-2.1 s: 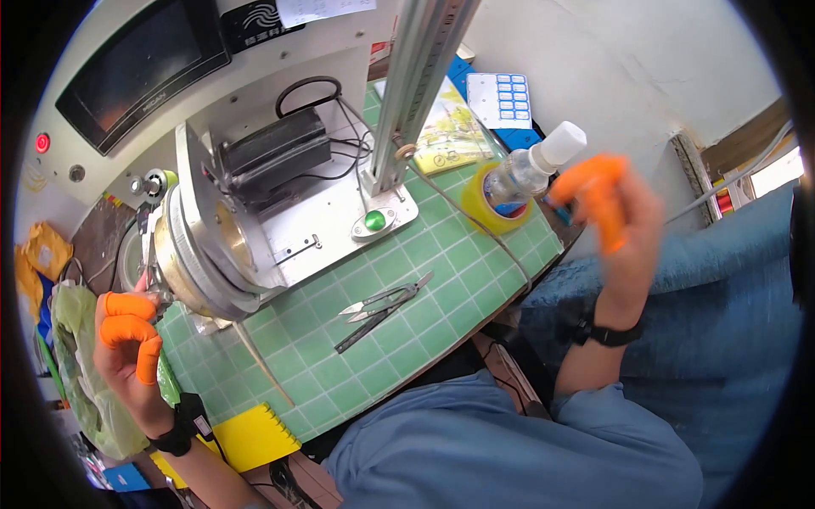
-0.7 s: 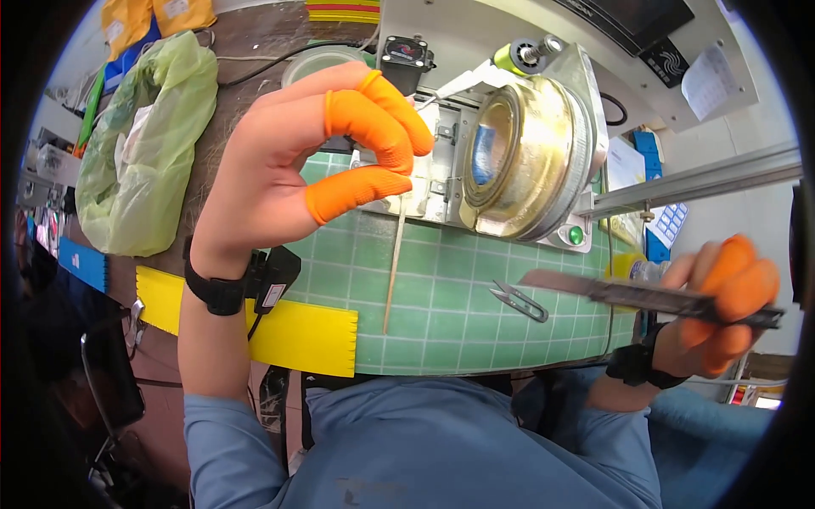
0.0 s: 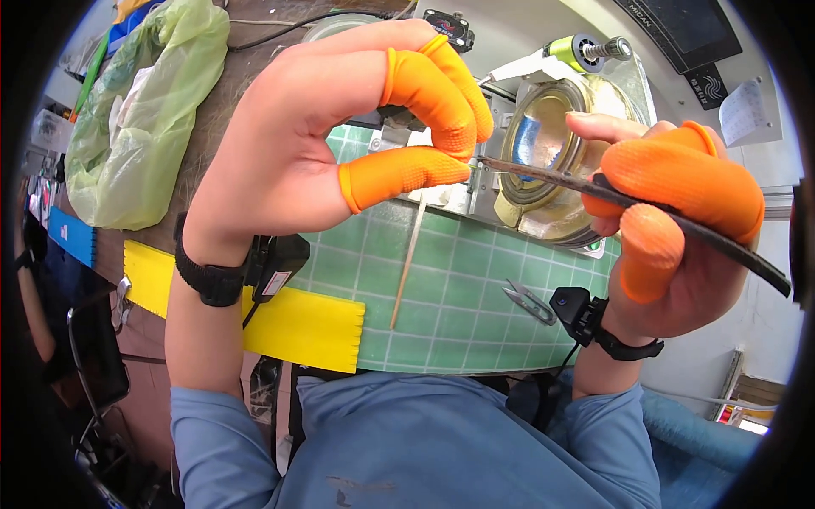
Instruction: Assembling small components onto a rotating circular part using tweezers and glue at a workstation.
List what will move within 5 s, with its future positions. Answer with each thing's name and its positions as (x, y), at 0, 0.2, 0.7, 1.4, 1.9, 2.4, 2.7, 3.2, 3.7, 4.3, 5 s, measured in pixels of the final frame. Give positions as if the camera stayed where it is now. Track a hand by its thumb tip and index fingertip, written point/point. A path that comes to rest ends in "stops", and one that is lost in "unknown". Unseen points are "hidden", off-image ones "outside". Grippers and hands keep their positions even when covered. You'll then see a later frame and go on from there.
black-handled scalpel: (643, 207) (639, 213) (643, 228) (525, 329) stops
tiny metal hook with thin line: (472, 158) (471, 164) (469, 167) hidden hidden hidden hidden hidden outside (413, 508) outside
left hand: (443, 173)/(440, 148) (443, 175)/(440, 150) (443, 178)/(439, 156) (428, 169)/(427, 150) (548, 168)/(556, 157) (487, 182)/(496, 166) (123, 309)/(113, 289) unknown
right hand: (634, 207)/(624, 136) (646, 218)/(616, 150) (734, 272)/(666, 214) (563, 293)/(576, 266) (661, 216)/(672, 206) (652, 244)/(664, 234) (653, 292)/(676, 268) (393, 466)/(390, 451) outside (409, 504)/(408, 495) outside

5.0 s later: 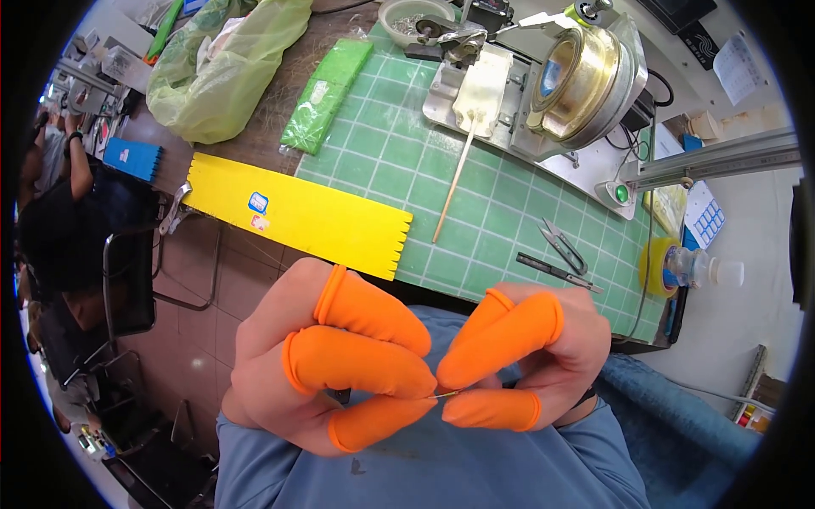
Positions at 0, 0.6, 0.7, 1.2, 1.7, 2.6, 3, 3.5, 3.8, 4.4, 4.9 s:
tiny metal hook with thin line: (442, 394) (426, 336) (417, 326) hidden hidden hidden hidden hidden hidden hidden hidden
left hand: (419, 396)/(412, 370) (415, 355)/(398, 298) (403, 346)/(384, 290) (203, 252)/(192, 235) (191, 249)/(187, 231) (129, 414)/(132, 415) (165, 453)/(163, 458) (104, 339)/(91, 333) (202, 244)/(197, 228) (228, 235)/(221, 221) (232, 234)/(227, 222)
right hand: (435, 408)/(450, 371) (431, 344)/(436, 322) (433, 330)/(432, 310) (380, 320)/(373, 265) (378, 283)/(350, 223) (385, 276)/(360, 223) (377, 274)/(351, 228) (381, 270)/(354, 226) (379, 274)/(352, 230) stops

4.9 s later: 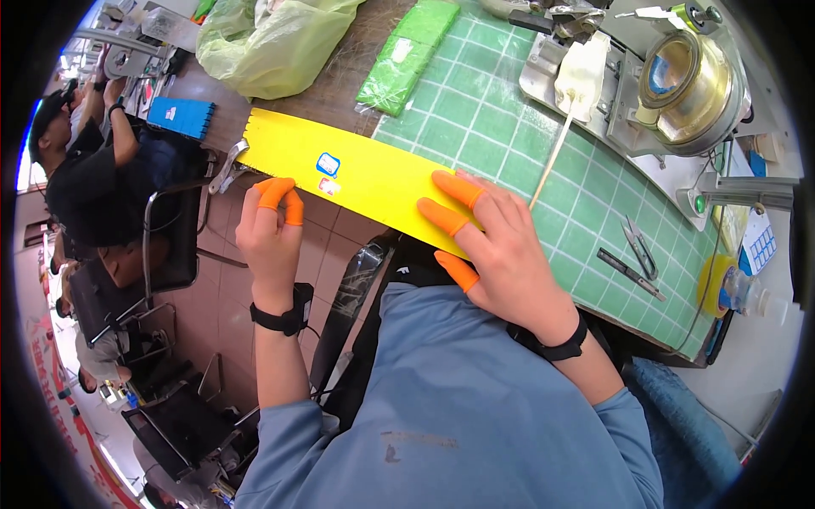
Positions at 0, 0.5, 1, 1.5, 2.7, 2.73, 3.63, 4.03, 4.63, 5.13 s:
left hand: (292, 197)/(289, 183) (295, 210)/(300, 188) (300, 213)/(306, 187) (336, 224)/(337, 197) (557, 314)/(567, 288) (562, 310)/(573, 282) (561, 253)/(614, 227) (575, 273)/(545, 230) (554, 334)/(594, 294) (552, 384)/(617, 301)

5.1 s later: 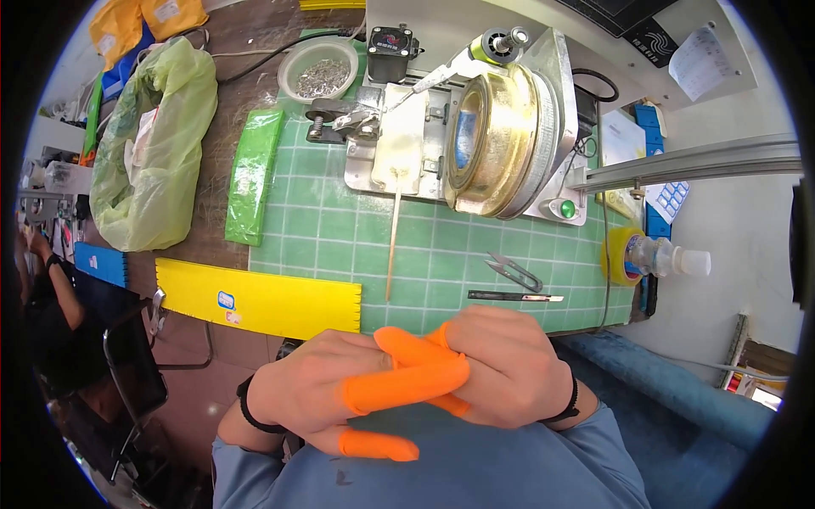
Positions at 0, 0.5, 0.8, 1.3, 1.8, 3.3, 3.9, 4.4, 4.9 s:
tiny metal hook: hidden hidden hidden hidden hidden (350, 306) (363, 198) (377, 124) (380, 112)
left hand: (413, 444)/(438, 386) (192, 362)/(182, 205) (289, 62)/(290, 45) (317, 78)/(316, 68) (310, 54)/(318, 44) (323, 305)/(311, 274) (305, 214)/(289, 201) (354, 120)/(357, 101) (358, 126)/(355, 110)
right hand: (422, 390)/(429, 366) (415, 327)/(397, 280) (419, 317)/(402, 266) (422, 309)/(411, 262) (407, 296)/(394, 247) (361, 306)/(371, 291) (349, 284)/(358, 238) (377, 165)/(382, 132) (383, 139)/(388, 127)

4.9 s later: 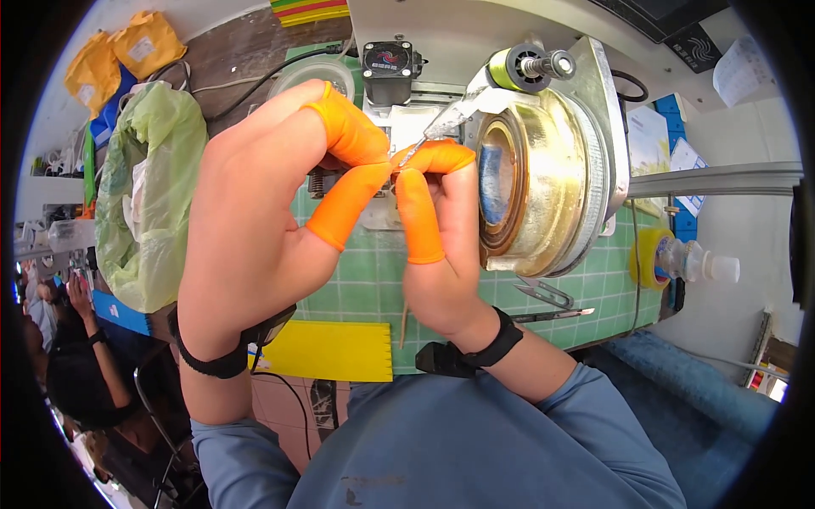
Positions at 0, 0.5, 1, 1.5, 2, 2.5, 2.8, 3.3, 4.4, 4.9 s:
left hand: (367, 176)/(360, 161) (340, 174)/(345, 141) (349, 205)/(355, 180) (361, 200)/(365, 186) (357, 218)/(371, 187) (306, 243)/(317, 200) (336, 251)/(350, 191) (367, 373)/(382, 342) unknown
right hand: (398, 183)/(401, 167) (388, 180)/(404, 163) (388, 176)/(401, 163) (390, 180)/(400, 167) (405, 187)/(401, 165) (379, 318)/(380, 307) (351, 393)/(366, 376) unknown

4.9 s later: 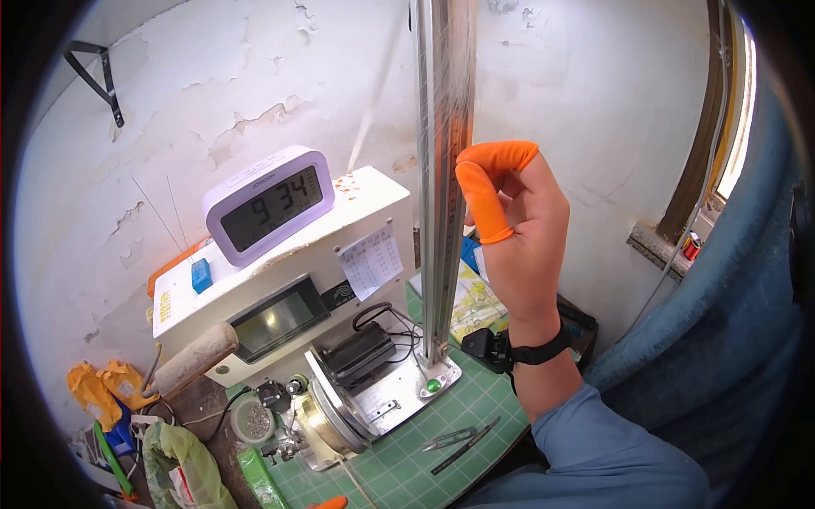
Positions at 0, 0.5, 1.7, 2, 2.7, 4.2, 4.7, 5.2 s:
left hand: outside/(337, 499) outside/(339, 499) outside outside (297, 448)/(285, 427) (273, 464)/(267, 453) (257, 467)/(247, 451) (262, 467)/(253, 448)
right hand: (456, 175)/(467, 167) (470, 177)/(482, 165) outside outside (362, 405)/(350, 399) (410, 374)/(407, 365) (462, 341)/(464, 330) (476, 344)/(470, 336)

